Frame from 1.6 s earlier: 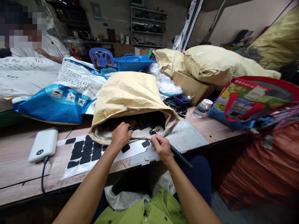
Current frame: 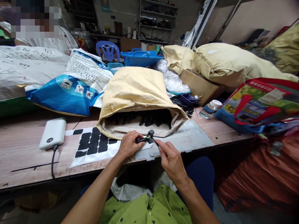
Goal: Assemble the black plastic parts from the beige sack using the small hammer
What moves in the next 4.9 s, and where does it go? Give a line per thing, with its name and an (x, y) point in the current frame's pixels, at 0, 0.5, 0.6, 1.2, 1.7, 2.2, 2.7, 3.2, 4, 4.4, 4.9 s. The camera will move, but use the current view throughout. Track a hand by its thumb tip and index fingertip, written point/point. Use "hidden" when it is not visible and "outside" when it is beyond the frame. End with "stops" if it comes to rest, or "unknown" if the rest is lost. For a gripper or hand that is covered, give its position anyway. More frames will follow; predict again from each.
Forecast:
small hammer with black handle: (159, 147) (156, 148) (154, 149) (169, 138) (177, 146) (177, 146) (177, 146) (177, 146) (177, 146) (172, 142) (162, 145)
black plastic part: (142, 140) (141, 140) (141, 139) (142, 138) (144, 138) (144, 140) (155, 181) hidden hidden hidden hidden
black plastic part: hidden hidden hidden hidden hidden hidden hidden hidden (145, 133) (145, 139) (144, 140)
left hand: (143, 142)/(143, 139) (143, 141)/(142, 139) (143, 142)/(142, 140) (141, 136)/(144, 138) (142, 137)/(142, 141) (143, 138)/(141, 144) (152, 180)/(155, 179) (153, 182)/(155, 179) (144, 135)/(145, 132) (144, 142)/(144, 139) (143, 142)/(145, 138)
right hand: (162, 147)/(155, 139) (158, 148)/(151, 139) (156, 149)/(149, 141) (168, 137)/(165, 132) (144, 140)/(144, 136) (144, 141)/(145, 141) (158, 132)/(154, 133) (155, 133)/(153, 135) (157, 132)/(154, 134) (168, 138)/(170, 134) (163, 145)/(158, 138)

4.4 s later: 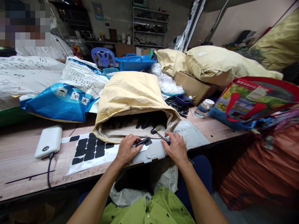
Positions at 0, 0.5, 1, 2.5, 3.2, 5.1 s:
small hammer with black handle: (169, 142) (158, 146) (151, 150) (174, 146) stops
black plastic part: (142, 142) (141, 142) (139, 142) (132, 142) (133, 144) hidden
left hand: (141, 144)/(141, 141) (140, 144)/(141, 141) (140, 145)/(140, 143) (134, 143)/(132, 140) (135, 146)/(133, 144) unknown
right hand: (165, 139)/(165, 135) (158, 146)/(153, 140) (153, 152)/(147, 143) (136, 145)/(137, 145) (136, 151)/(138, 149) (150, 145)/(149, 146)

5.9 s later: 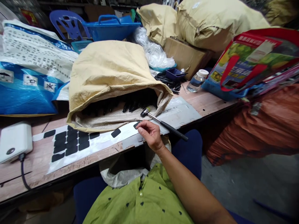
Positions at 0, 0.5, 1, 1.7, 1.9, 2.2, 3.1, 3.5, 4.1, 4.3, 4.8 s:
small hammer with black handle: (165, 125) (165, 125) (161, 122) (148, 129) (145, 134) (141, 135) (168, 124) stops
right hand: (138, 128)/(137, 129) (138, 128)/(137, 129) (152, 120)/(152, 114) (149, 132)/(142, 123) (148, 135)/(141, 127) (144, 136)/(136, 128) (133, 123)/(131, 123) (129, 124)/(131, 125) (128, 129)/(128, 131) (129, 130)/(128, 127) (132, 131)/(131, 123)

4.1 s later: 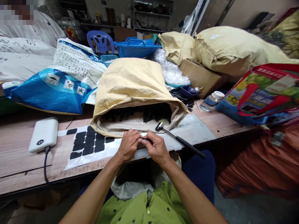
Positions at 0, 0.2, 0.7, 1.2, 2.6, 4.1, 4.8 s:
small hammer with black handle: (181, 141) (181, 141) (181, 141) (181, 141) (181, 141) (163, 144) (166, 139)
left hand: (142, 138)/(143, 141) (143, 137)/(143, 142) (144, 138)/(144, 141) (144, 138)/(142, 144) (145, 115)/(143, 116) (143, 140)/(143, 136) (142, 140)/(143, 136)
right hand: (143, 139)/(143, 142) (144, 141)/(143, 137) (146, 142)/(146, 134) (147, 141)/(146, 142) (159, 134)/(154, 132) (163, 144)/(159, 139) (165, 139)/(161, 135)

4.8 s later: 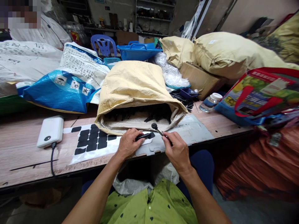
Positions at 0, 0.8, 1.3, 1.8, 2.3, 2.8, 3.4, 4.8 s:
small hammer with black handle: (166, 138) (180, 141) (180, 141) (180, 141) (180, 141) (180, 141) (175, 137) (169, 134)
black plastic part: (143, 136) (147, 137) (145, 138) (150, 171) hidden hidden hidden hidden
black plastic part: hidden hidden hidden hidden hidden (146, 121) (147, 136) (144, 133)
left hand: (143, 138)/(144, 135) (141, 136)/(143, 137) (141, 135)/(140, 141) (148, 171)/(151, 169) (156, 153)/(156, 155) (147, 123)/(145, 122) (146, 138)/(145, 135) (145, 135)/(145, 134)
right hand: (165, 137)/(162, 134) (145, 140)/(146, 134) (144, 139)/(146, 141) (161, 131)/(157, 131) (161, 130)/(158, 131) (161, 129)/(158, 129) (165, 130)/(163, 127) (167, 134)/(165, 132)

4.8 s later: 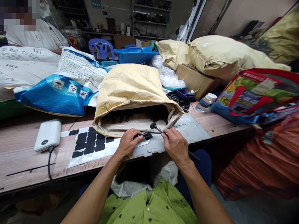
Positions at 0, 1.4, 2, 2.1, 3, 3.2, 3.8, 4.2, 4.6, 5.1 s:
small hammer with black handle: (166, 135) (176, 140) (176, 140) (176, 140) (176, 140) (176, 140) (176, 140) (176, 140) (169, 135) (160, 137)
black plastic part: (142, 134) (141, 137) (149, 174) hidden hidden hidden hidden hidden hidden hidden
black plastic part: hidden hidden hidden hidden hidden (145, 119) (142, 128) (141, 133) stops
left hand: (142, 136)/(143, 136) (139, 135)/(140, 139) (146, 173)/(149, 171) (139, 173)/(142, 169) (150, 114)/(147, 113) (149, 120)/(147, 119) (145, 130)/(140, 126) (142, 135)/(142, 132) stops
right hand: (164, 134)/(162, 133) (141, 138)/(144, 141) (153, 129)/(151, 135) (152, 130)/(151, 136) (162, 126)/(156, 129) (161, 125)/(156, 129) (147, 132)/(146, 129) (148, 134)/(146, 131) (165, 131)/(166, 129) (157, 134)/(154, 131)

